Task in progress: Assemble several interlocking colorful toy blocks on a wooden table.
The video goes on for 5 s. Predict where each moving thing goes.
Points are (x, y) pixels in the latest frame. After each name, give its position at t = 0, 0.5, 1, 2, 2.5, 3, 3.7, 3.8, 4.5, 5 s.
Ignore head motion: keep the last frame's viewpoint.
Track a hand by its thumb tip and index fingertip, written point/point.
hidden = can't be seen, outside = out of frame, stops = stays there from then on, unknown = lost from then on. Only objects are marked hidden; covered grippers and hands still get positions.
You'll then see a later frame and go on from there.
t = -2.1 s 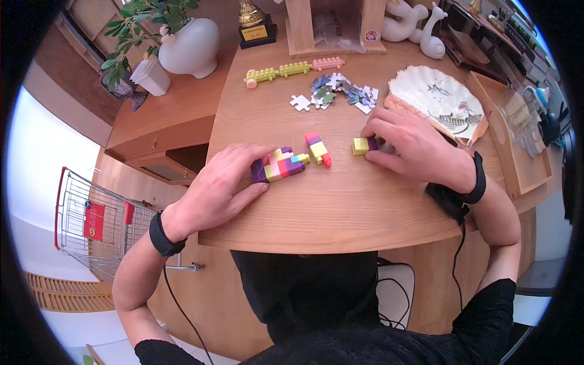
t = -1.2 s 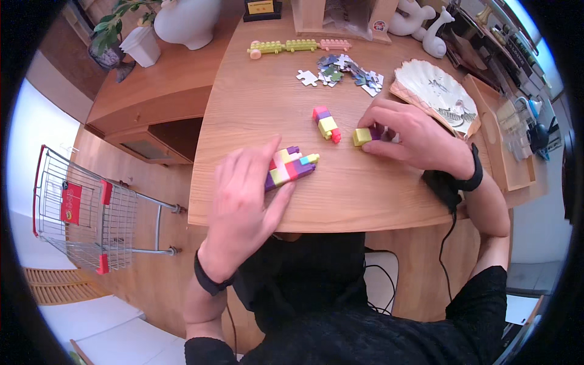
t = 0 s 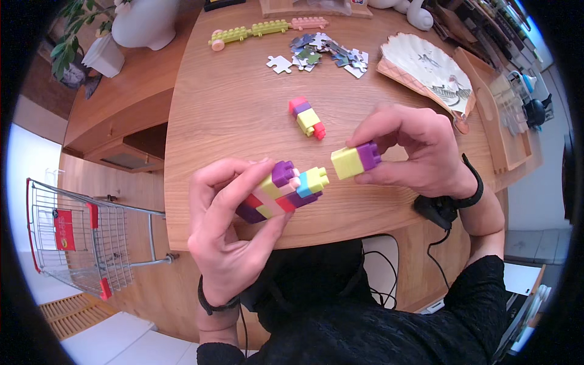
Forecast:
large multicolored block assembly: (278, 193) (288, 199) (288, 198) (290, 196) (224, 167) (223, 175) (257, 166) (261, 171) (279, 175) (279, 175)
yellow and purple block stack: (355, 161) (357, 150) (351, 149) (363, 157) (354, 137) (362, 128) (356, 139) (350, 140) (354, 111) (351, 124)
yellow block with small red block: (314, 128) (314, 128) (314, 128) (314, 128) (314, 128) (314, 128) (314, 128) (314, 128) (314, 128) (318, 116)
left hand: (287, 211)/(269, 162) (297, 221)/(277, 167) (295, 221)/(277, 168) (293, 216)/(280, 167) (237, 193)/(212, 136) (181, 180)/(222, 147) (262, 187)/(229, 142) (275, 187)/(249, 143) (259, 164)/(274, 114) (290, 126)/(306, 107)
right hand: (362, 183)/(354, 145) (374, 153)/(342, 136) (372, 147)/(341, 138) (370, 165)/(354, 136) (366, 147)/(344, 111) (375, 126)/(355, 112) (365, 150)/(361, 128) (362, 152)/(358, 130) (373, 109)/(359, 109) (369, 133)/(369, 120)

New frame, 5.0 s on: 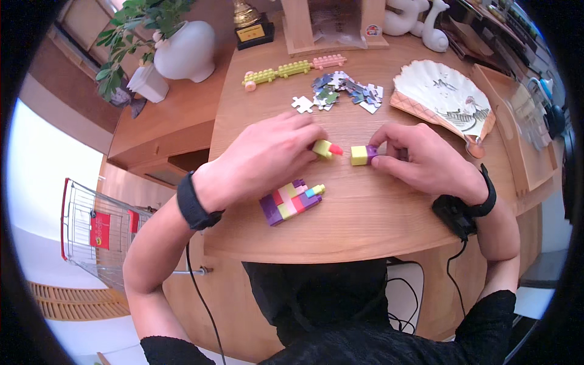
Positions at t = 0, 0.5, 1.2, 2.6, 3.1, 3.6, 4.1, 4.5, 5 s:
large multicolored block assembly: (289, 202) (289, 202) (297, 224) (307, 213) (308, 215) (306, 217) (310, 217) (301, 219) (261, 203)
red, purple and yellow block stack: (318, 145) (344, 179) (343, 193) (386, 113) (394, 120) (356, 145) (371, 165) (361, 174) (372, 149)
yellow block with small red block: (330, 150) (371, 171) (365, 179) (409, 114) (394, 128) (380, 143) (389, 146) (367, 162) (378, 128)
left hand: (308, 159)/(321, 141) (325, 229)/(323, 162) (286, 244)/(276, 204) (297, 235)/(290, 197) (301, 236)/(294, 195) (307, 240)/(294, 198) (303, 235)/(298, 199) (298, 236)/(284, 198) (248, 230)/(250, 183)
right hand: (377, 163)/(380, 151) (373, 194)/(369, 160) (368, 189)/(355, 175) (412, 100)/(390, 111) (411, 102)/(383, 120) (370, 161)/(373, 132) (381, 162)/(381, 141) (362, 191)/(360, 162) (387, 118)/(370, 140)

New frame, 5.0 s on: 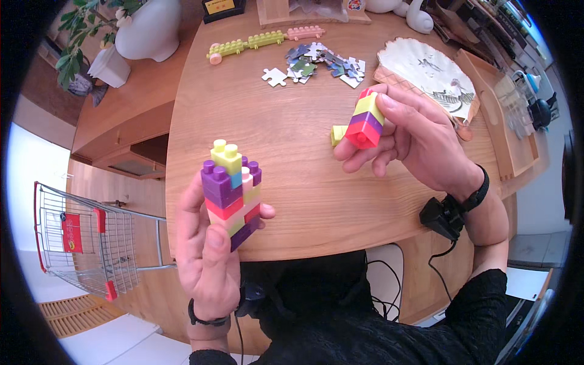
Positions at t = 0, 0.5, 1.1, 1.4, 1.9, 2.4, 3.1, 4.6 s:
large multicolored block assembly: (232, 196) (290, 198) stops
red, purple and yellow block stack: (364, 128) (339, 154) (323, 230) (292, 226) (254, 184) (246, 181) (286, 226) (322, 234)
yellow block with small red block: (370, 103) (360, 130) (350, 213) (395, 151) (359, 164) (351, 141) (345, 174) (350, 216)
left hand: (219, 231)/(217, 171) (285, 219)/(274, 174) (330, 236)/(332, 194) (306, 235)/(293, 198) (256, 195)/(251, 167) (253, 194)/(247, 169) (301, 232)/(255, 178) (328, 236)/(318, 200)
right hand: (384, 93)/(361, 117) (372, 147)/(357, 120) (355, 232)/(345, 194) (390, 185)/(393, 127) (374, 166)/(353, 149) (358, 160)/(354, 128) (361, 188)/(343, 154) (359, 231)/(345, 199)

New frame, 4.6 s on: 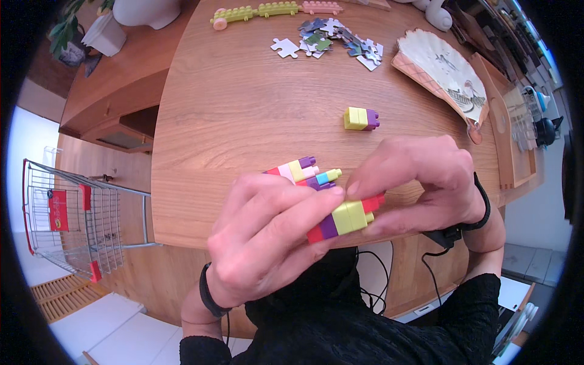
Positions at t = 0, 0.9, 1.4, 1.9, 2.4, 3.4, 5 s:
large multicolored block assembly: (301, 173) (301, 173) (301, 173) (281, 178) (225, 182) (237, 177) (297, 171)
red, purple and yellow block stack: (327, 226) (232, 159) stops
yellow block with small red block: (362, 211) (365, 139) (373, 137) (391, 115) (384, 145) (374, 177) (361, 193)
left hand: (333, 230)/(329, 189) (237, 175)/(229, 148) (244, 178)/(230, 143) (290, 212)/(260, 146) (155, 194)/(208, 132) (170, 181)/(217, 132) (276, 189)/(260, 115)
right hand: (368, 227)/(359, 191) (376, 152)/(363, 124) (382, 156)/(374, 118) (406, 125)/(388, 95) (394, 163)/(384, 120) (374, 205)/(376, 169) (367, 233)/(385, 179)

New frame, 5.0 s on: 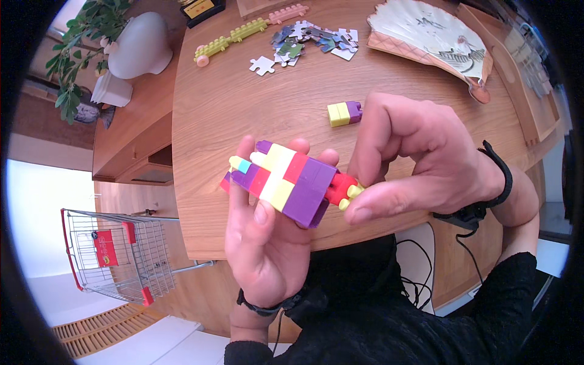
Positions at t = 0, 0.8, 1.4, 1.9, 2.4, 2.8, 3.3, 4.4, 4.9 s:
large multicolored block assembly: (283, 181) (286, 200) (284, 216) (273, 214) (331, 164) (336, 159) (318, 155) (201, 178) (269, 168)
yellow block with small red block: (345, 191) (359, 196) (366, 220) (350, 201) (338, 197) (331, 194) (338, 198) (262, 181) (348, 189)
left hand: (259, 202)/(248, 137) (293, 239)/(220, 147) (289, 260)/(205, 164) (300, 235)/(233, 149) (331, 196)/(306, 139) (331, 208)/(296, 133) (322, 207)/(299, 145) (230, 206)/(202, 152) (316, 201)/(273, 140)
right hand: (360, 229)/(368, 172) (363, 216)/(374, 168) (382, 242)/(380, 179) (362, 227)/(360, 169) (346, 194)/(334, 142) (349, 188)/(344, 144) (349, 165)/(328, 133) (358, 138)/(347, 96) (344, 185)/(332, 142)

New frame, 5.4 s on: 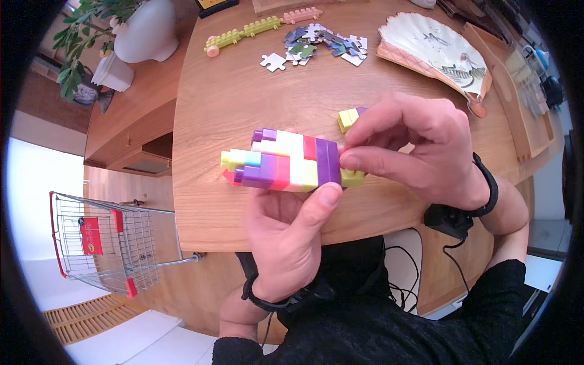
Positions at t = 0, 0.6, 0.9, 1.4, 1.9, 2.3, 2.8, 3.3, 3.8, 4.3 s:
large multicolored block assembly: (287, 162) (280, 177) (294, 184) (309, 195) (316, 199) (316, 197) (313, 199) (251, 183) (250, 171) (260, 159)
yellow and purple block stack: (351, 118) (351, 118) (351, 118) (351, 118) (351, 118) (351, 118) (351, 118) (351, 118) (355, 118) (342, 164)
yellow block with small red block: (351, 173) (370, 147) (364, 160) (356, 180) (353, 182) (346, 185) (322, 170) (253, 145) (250, 133) (265, 126)
left hand: (333, 189)/(288, 133) (299, 210)/(275, 144) (290, 215)/(284, 165) (298, 227)/(299, 159) (312, 231)/(310, 171) (317, 231)/(309, 170) (301, 216)/(302, 159) (198, 170)/(256, 134) (204, 170)/(249, 132) (285, 187)/(272, 136)
right hand: (356, 161)/(355, 139) (378, 167)/(377, 120) (376, 185)/(387, 103) (366, 205)/(367, 105) (361, 206)/(361, 118) (361, 211)/(359, 127) (362, 176)/(353, 132) (374, 139)/(360, 100) (372, 133)/(368, 112) (361, 182)/(349, 145)

